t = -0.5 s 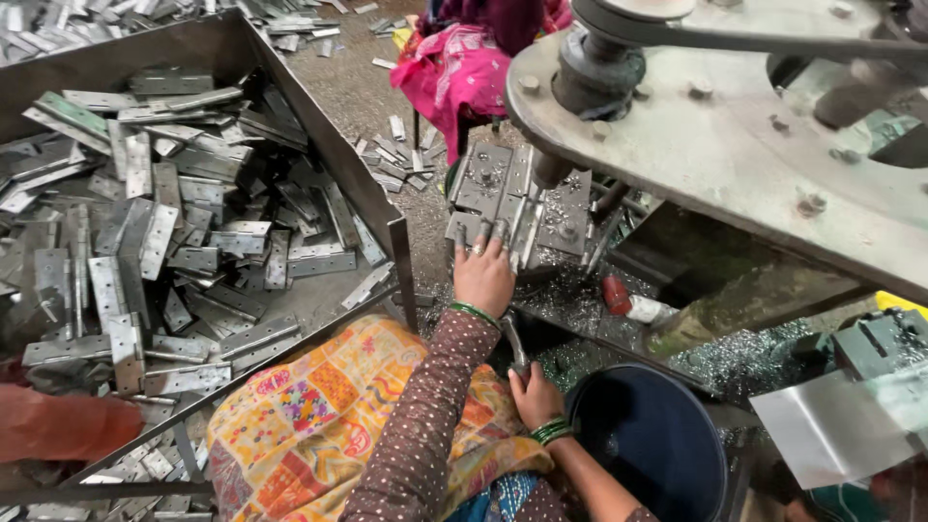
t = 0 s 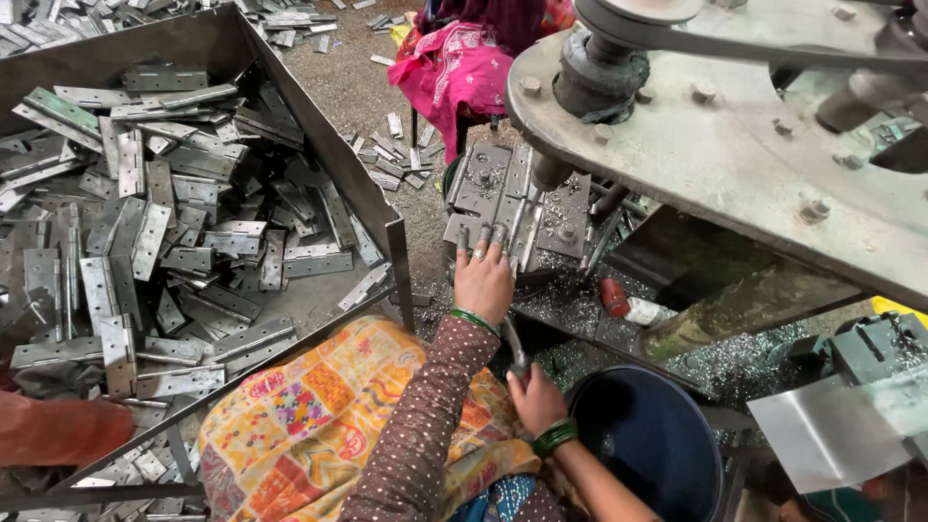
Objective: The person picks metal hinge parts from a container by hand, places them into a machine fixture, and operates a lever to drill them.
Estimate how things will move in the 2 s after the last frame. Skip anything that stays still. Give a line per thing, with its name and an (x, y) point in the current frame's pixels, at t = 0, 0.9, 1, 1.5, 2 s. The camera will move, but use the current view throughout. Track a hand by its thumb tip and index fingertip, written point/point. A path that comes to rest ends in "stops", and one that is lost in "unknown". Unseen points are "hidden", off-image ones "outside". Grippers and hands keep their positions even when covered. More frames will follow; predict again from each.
steel hinge: (512, 226) (506, 219) (509, 217) (515, 204) (520, 190)
left hand: (506, 269)/(499, 263) (502, 263)/(498, 251) (502, 268)/(503, 254) (510, 254)/(508, 255) (517, 233)/(511, 239)

